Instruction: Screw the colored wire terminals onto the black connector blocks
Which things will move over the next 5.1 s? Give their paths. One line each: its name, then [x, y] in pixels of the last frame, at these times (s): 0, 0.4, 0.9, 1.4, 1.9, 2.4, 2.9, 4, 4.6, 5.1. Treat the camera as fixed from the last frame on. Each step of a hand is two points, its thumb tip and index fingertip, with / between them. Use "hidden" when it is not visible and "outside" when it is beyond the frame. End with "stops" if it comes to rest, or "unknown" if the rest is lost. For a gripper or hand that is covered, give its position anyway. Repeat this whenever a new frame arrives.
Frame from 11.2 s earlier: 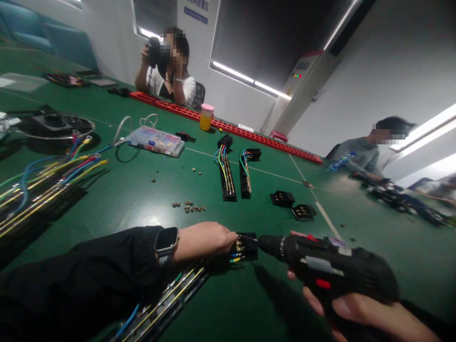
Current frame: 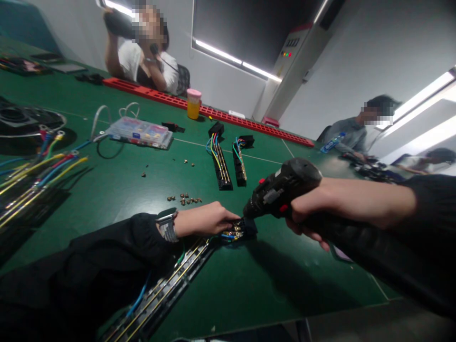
black cordless drill: [286, 188] [287, 193] [287, 189] [287, 191] [289, 191] [295, 241] [298, 268] [303, 255] stops
left hand: [234, 227]/[246, 226] [232, 228]/[244, 228] [233, 228]/[246, 226] [238, 228]/[239, 229] [238, 228]/[238, 230] [235, 228]/[242, 224] [225, 207]/[230, 198] [239, 231]/[238, 229] [259, 296]/[250, 293] [230, 239]/[232, 236]
right hand: [290, 218]/[301, 233] [290, 233]/[299, 239] [287, 216]/[286, 213] [284, 221]/[301, 234] [285, 222]/[298, 232] unknown

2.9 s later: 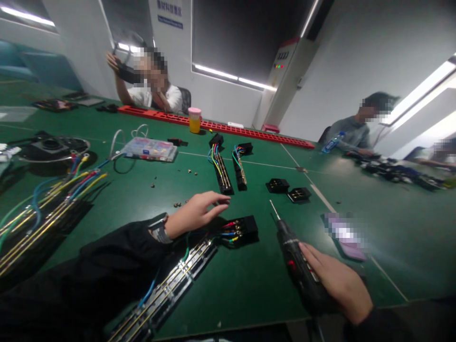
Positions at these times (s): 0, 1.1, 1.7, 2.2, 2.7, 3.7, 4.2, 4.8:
black cordless drill: [301, 266] [302, 253] stops
left hand: [225, 209]/[230, 201] [236, 227]/[236, 226] [256, 285]/[251, 286] [232, 239]/[234, 236] [232, 242]/[236, 241] [233, 244]/[236, 243] [233, 246]/[236, 244] [231, 246]/[232, 247]
right hand: [317, 269]/[302, 247] [312, 323]/[288, 270] [255, 288]/[247, 277] [247, 246]/[243, 237] [244, 245]/[237, 234] [243, 247]/[239, 246] [242, 247]/[239, 247] [241, 243]/[239, 250]

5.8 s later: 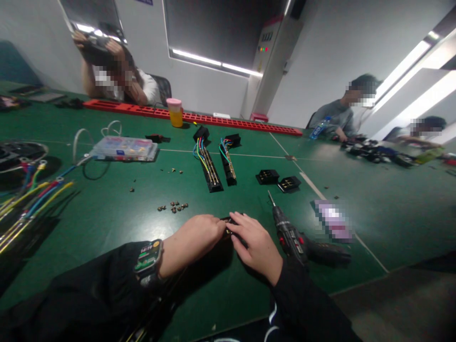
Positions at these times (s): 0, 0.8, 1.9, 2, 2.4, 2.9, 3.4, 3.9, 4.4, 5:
black connector block: [231, 226] [238, 226] [245, 219] [244, 223] [235, 233] [233, 231] stops
long black rail with brass rods and colored wires: [165, 296] [163, 300] [127, 305] [136, 321] [194, 306] [184, 310] stops
left hand: [220, 231]/[218, 235] [209, 212]/[206, 211] [211, 206]/[209, 206] [216, 206]/[215, 205] [228, 261]/[246, 217] [226, 261]/[242, 216] [224, 261]/[240, 217] [226, 248]/[238, 216] stops
right hand: [235, 238]/[225, 226] [211, 275]/[199, 254] [173, 301]/[167, 260] [172, 328]/[162, 281] outside [234, 258]/[224, 248] [226, 252]/[224, 250] [232, 248]/[222, 241] [233, 247]/[230, 234] [232, 242]/[228, 236]

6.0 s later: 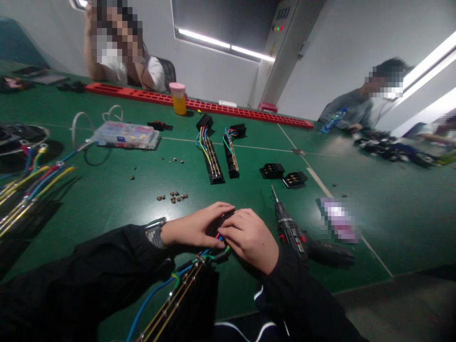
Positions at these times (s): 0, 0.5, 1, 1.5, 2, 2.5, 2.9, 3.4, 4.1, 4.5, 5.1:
black connector block: [227, 219] [230, 218] [229, 217] [230, 216] [237, 218] [235, 218] [235, 217] [234, 217] [235, 220] stops
left hand: [224, 249]/[238, 209] [215, 236]/[219, 229] [215, 235]/[215, 233] [218, 236]/[216, 232] [220, 237]/[215, 234] [220, 235]/[217, 236] [221, 232]/[216, 234] [221, 233]/[217, 237] [221, 235]/[221, 236] [224, 234]/[219, 230] [229, 228]/[238, 213]
right hand: [222, 236]/[218, 235] [230, 227]/[225, 225] [229, 227]/[226, 224] [229, 228]/[226, 226] [236, 218]/[234, 204] [230, 223]/[227, 220] [228, 225]/[229, 223] [228, 223]/[231, 220] stops

